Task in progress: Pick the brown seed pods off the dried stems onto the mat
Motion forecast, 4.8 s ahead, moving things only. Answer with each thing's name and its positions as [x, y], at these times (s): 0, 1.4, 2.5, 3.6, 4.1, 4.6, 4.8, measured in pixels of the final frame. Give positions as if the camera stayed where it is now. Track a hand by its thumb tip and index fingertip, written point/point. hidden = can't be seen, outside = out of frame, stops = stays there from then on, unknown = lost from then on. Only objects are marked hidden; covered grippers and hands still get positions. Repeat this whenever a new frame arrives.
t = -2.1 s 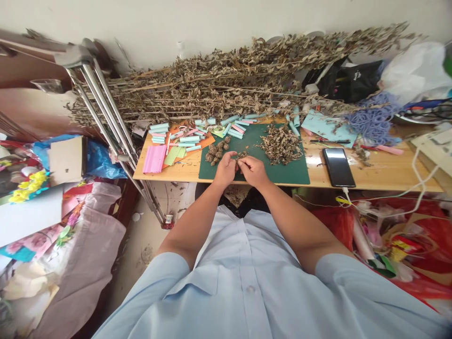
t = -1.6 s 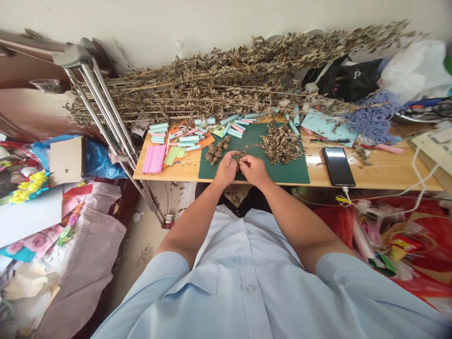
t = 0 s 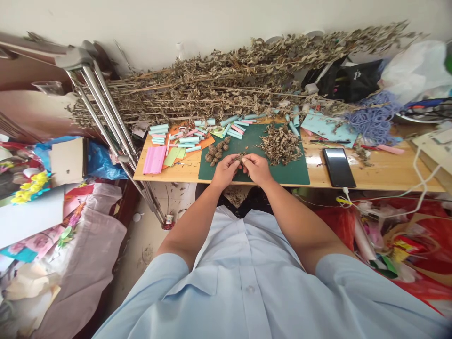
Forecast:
left hand: [239, 161]/[241, 157] [238, 157]/[237, 164] [239, 162]/[239, 170] [239, 163]/[239, 170] [240, 161]/[239, 168] stops

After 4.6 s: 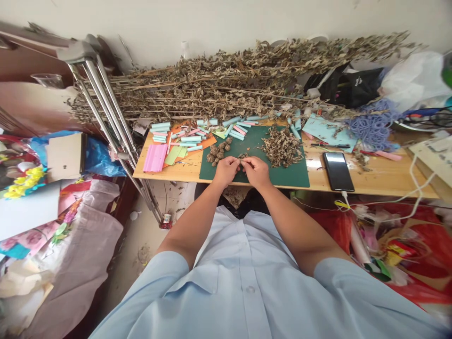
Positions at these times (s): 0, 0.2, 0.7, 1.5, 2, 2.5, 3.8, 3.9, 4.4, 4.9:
right hand: [243, 162]/[241, 163] [243, 161]/[242, 164] [242, 164]/[239, 165] [241, 164]/[239, 164] [242, 165]/[241, 168] [249, 158]/[248, 159] [254, 160]/[250, 157] [253, 160]/[251, 157] [248, 161]/[245, 161] [250, 160]/[246, 158]

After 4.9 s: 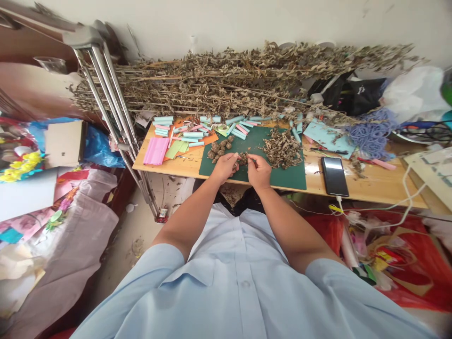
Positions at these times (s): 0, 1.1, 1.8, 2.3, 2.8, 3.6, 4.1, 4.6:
right hand: [250, 159]/[247, 156] [238, 167]/[238, 161] [240, 167]/[239, 170] [243, 164]/[241, 166] [239, 167]/[236, 166] [241, 165]/[238, 166] [242, 166]/[241, 168] [245, 161]/[242, 162]

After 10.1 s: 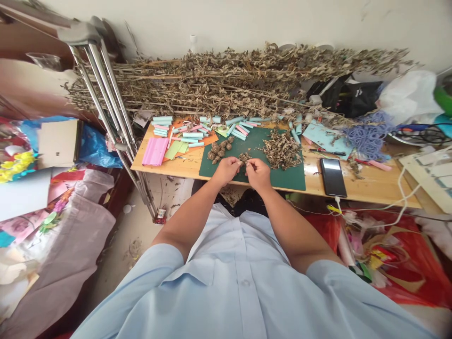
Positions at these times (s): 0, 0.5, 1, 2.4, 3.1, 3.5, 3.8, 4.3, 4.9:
right hand: [248, 164]/[245, 164] [243, 166]/[239, 165] [243, 166]/[239, 166] [246, 167]/[243, 169] [246, 164]/[242, 166] [245, 166]/[243, 168] [248, 162]/[245, 165] [242, 166]/[241, 166] [254, 156]/[250, 156]

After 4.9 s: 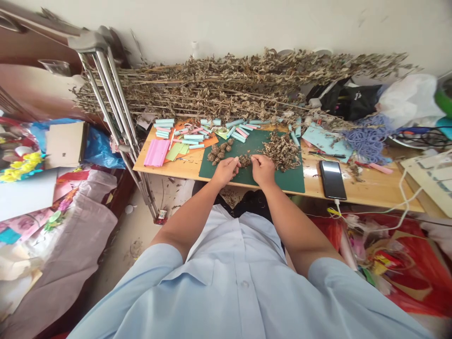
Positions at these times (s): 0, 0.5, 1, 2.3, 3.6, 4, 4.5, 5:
left hand: [240, 157]/[239, 167] [240, 156]/[239, 166] [232, 153]/[239, 157] [242, 163]/[240, 167] stops
right hand: [253, 158]/[250, 158] [253, 159]/[250, 159] [233, 176]/[233, 164] [240, 170]/[238, 168] [241, 166]/[238, 165] [240, 168]/[238, 168] [243, 164]/[241, 164] [241, 168]/[239, 169]

